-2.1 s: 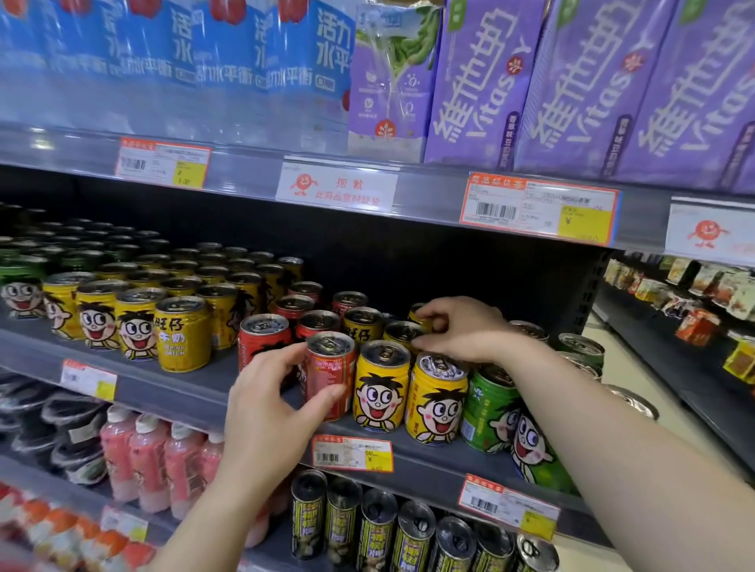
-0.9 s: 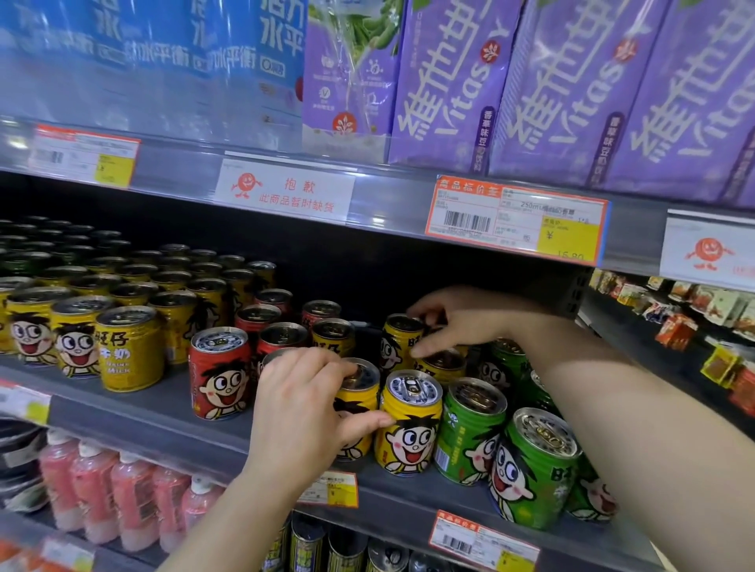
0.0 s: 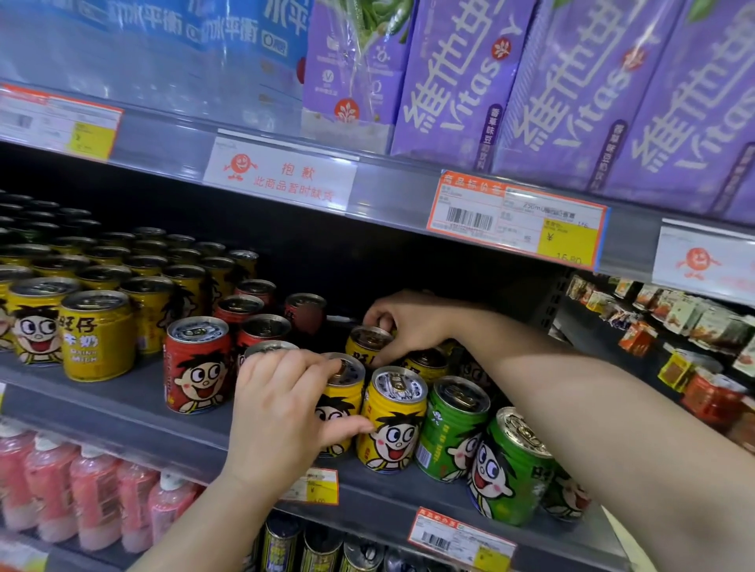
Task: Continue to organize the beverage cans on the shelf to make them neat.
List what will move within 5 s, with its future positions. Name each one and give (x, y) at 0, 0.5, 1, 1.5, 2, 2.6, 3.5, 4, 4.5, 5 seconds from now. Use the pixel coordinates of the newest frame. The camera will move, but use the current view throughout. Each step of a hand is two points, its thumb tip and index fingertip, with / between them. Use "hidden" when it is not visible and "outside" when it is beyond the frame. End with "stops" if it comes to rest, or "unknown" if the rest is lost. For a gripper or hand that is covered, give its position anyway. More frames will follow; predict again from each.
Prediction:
green cartoon milk can: (452, 428) (452, 428) (452, 428) (452, 428) (452, 428) (452, 428) (452, 428) (452, 428) (466, 425) (517, 399)
green cartoon milk can: (511, 466) (511, 466) (511, 466) (511, 466) (511, 466) (535, 470) stops
green cartoon milk can: (566, 495) (566, 495) (566, 495) (566, 495) (566, 495) (599, 470) (596, 486) stops
green cartoon milk can: hidden hidden hidden hidden hidden (544, 396) (555, 396) (578, 403) (590, 408) (606, 414)
left hand: (378, 418)/(332, 365) (377, 417)/(332, 365) (377, 420)/(331, 366) (375, 430)/(332, 367) (373, 430)/(330, 365) (568, 538)/(508, 434) (554, 513)/(510, 424) (558, 516)/(513, 425) (541, 526)/(488, 450) (526, 536)/(481, 462)
right hand: (369, 362)/(363, 324) (371, 361)/(376, 333) (418, 364)/(429, 343) (391, 385)/(394, 342) (456, 372)/(456, 342) (579, 474)/(569, 401) (544, 413)/(556, 399) (562, 414)/(579, 400) (455, 404)/(464, 374) (482, 376)/(527, 366)

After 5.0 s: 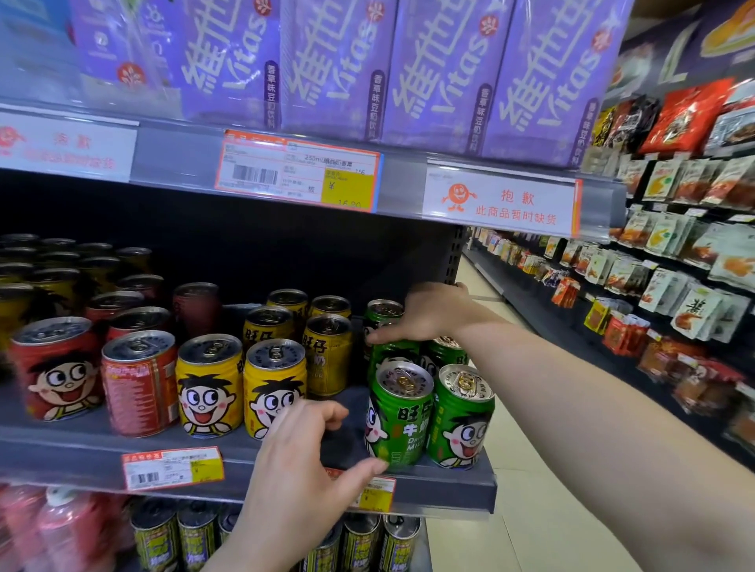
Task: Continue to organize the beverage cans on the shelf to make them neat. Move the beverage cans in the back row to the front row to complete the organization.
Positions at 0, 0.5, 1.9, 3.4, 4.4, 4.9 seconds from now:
red cartoon milk can: (57, 367) (57, 367) (57, 367) (57, 367) (74, 362) (67, 363)
red cartoon milk can: (140, 382) (140, 382) (140, 382) (140, 382) (118, 383) (92, 384)
yellow cartoon milk can: (210, 386) (210, 386) (210, 386) (249, 379) (183, 384) (183, 384)
yellow cartoon milk can: (275, 386) (275, 386) (275, 386) (310, 386) (314, 369) (314, 369)
green cartoon milk can: (399, 413) (399, 413) (392, 391) (380, 390) stops
green cartoon milk can: (460, 415) (460, 415) (448, 399) stops
left hand: (386, 468)/(353, 412) (415, 461)/(366, 382) (410, 421)/(362, 355) (272, 399)/(245, 357) (75, 391)/(24, 349) (70, 395)/(39, 349)
right hand: (364, 337)/(411, 322) (392, 327)/(411, 309) (418, 384)/(420, 319) (280, 385)/(321, 336) (58, 385)/(128, 343) (37, 390)/(111, 336)

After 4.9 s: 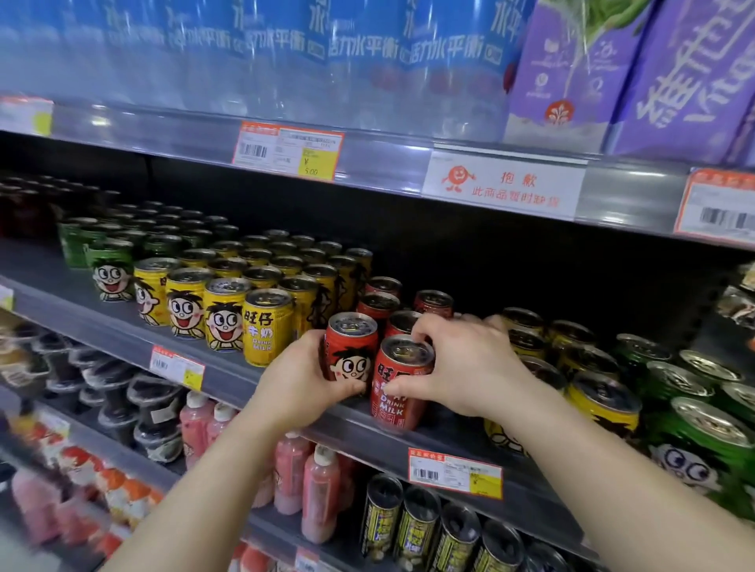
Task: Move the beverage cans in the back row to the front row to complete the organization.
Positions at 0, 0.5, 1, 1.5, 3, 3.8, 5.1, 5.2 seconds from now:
red cartoon milk can: (402, 327) (402, 327) (402, 327) (402, 327) (414, 321) hidden (419, 323) (419, 323)
left hand: (366, 383)/(340, 337) (350, 390)/(340, 339) (346, 389)/(345, 333) (346, 391)/(350, 333) (341, 309)/(363, 288) (358, 368)/(353, 324) (360, 385)/(353, 333) (361, 384)/(353, 331)
right hand: (378, 381)/(411, 339) (417, 380)/(417, 332) (384, 366)/(412, 342) (374, 371)/(407, 338) (424, 330)/(422, 315) (364, 315)/(377, 302) (435, 322)/(425, 295) (443, 314)/(424, 285)

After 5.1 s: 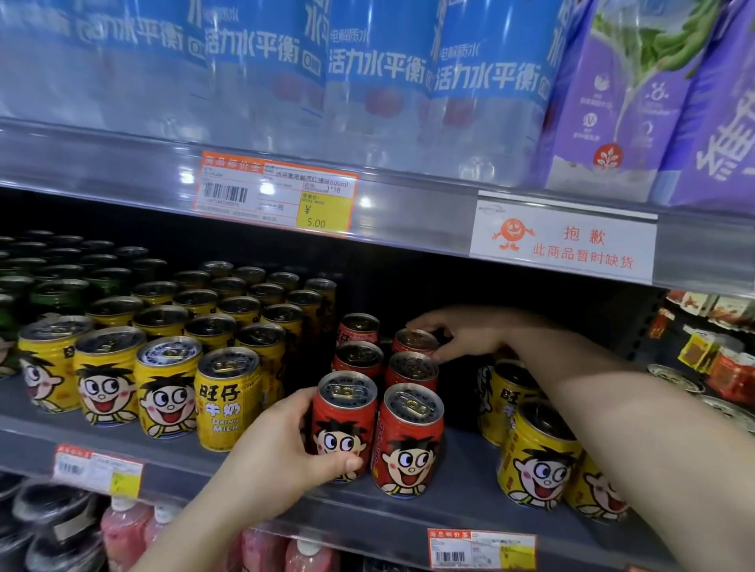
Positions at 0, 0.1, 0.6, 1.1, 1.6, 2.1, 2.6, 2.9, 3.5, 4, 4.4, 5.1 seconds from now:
yellow cartoon milk can: (539, 455) (539, 455) (539, 455) (539, 455) (539, 455) (539, 455) (539, 455) (539, 455) (538, 468) (552, 474) (564, 479) (571, 479)
yellow cartoon milk can: hidden hidden hidden hidden hidden (583, 394) (583, 394) (583, 394) (583, 394) (583, 394) (599, 403) (625, 423)
yellow cartoon milk can: (554, 361) (554, 361) (554, 361) (554, 361) (554, 361) (554, 361) (554, 361) (554, 361) (554, 361) (554, 361) (554, 361) (570, 370)
left hand: (365, 462)/(348, 398) (366, 463)/(348, 396) (364, 463)/(347, 395) (364, 464)/(347, 400) (353, 459)/(338, 395) (354, 460)/(337, 394) (349, 480)/(293, 386) outside/(433, 462) (550, 503)/(508, 451) (560, 508)/(519, 447) (596, 483)/(500, 395) (579, 499)/(551, 448)
right hand: (424, 363)/(406, 330) (431, 352)/(403, 319) (352, 342)/(360, 329) (376, 345)/(373, 310) (387, 456)/(407, 358) (394, 442)/(415, 375) (483, 502)/(500, 455) outside/(602, 526) (576, 489)/(622, 478) (584, 502)/(617, 452) (616, 412)/(604, 365) (616, 419)/(566, 375)

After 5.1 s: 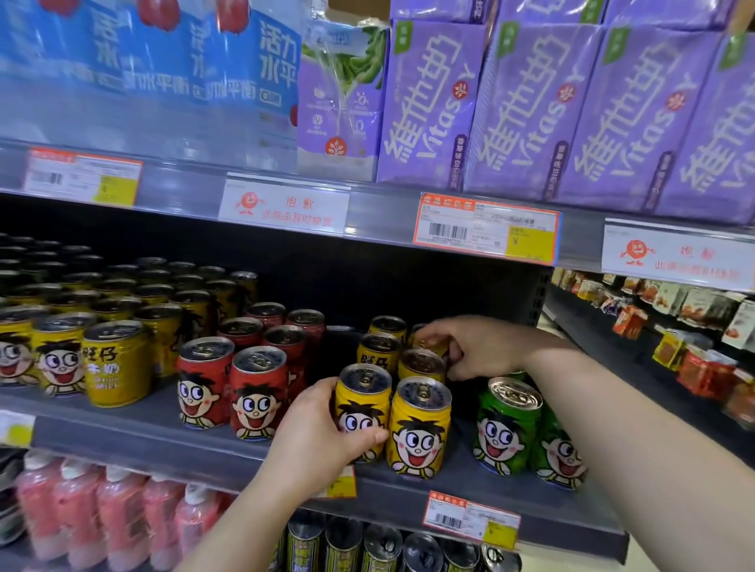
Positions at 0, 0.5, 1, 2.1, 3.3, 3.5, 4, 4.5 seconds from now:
right hand: (446, 376)/(415, 341) (370, 367)/(369, 339) (417, 369)/(408, 347) (418, 384)/(416, 343) (433, 334)/(434, 333) (396, 326)/(402, 308) (384, 330)/(383, 327) (487, 370)/(478, 351)

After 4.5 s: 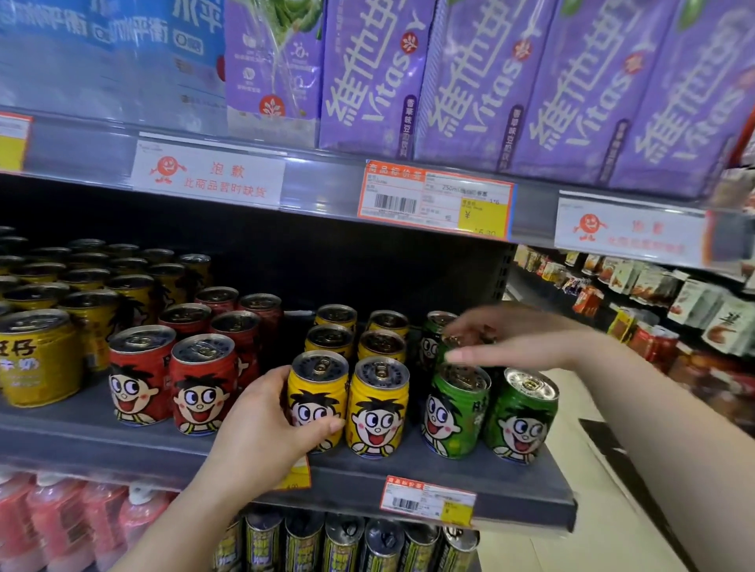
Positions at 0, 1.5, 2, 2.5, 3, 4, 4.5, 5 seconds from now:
green cartoon milk can: (454, 410) (478, 423) stops
green cartoon milk can: (520, 415) (537, 433) stops
green cartoon milk can: hidden (505, 338) (505, 338) hidden hidden (489, 340) stops
left hand: (342, 424)/(322, 382) (508, 447)/(443, 399) (504, 447)/(445, 397) (500, 446)/(442, 397) (504, 451)/(445, 399) stops
right hand: (445, 352)/(438, 333) (536, 430)/(518, 372) (506, 365)/(509, 347) (470, 344)/(473, 326) (456, 365)/(449, 342) (486, 344)/(485, 326) (433, 328)/(445, 323) (444, 329)/(443, 308)

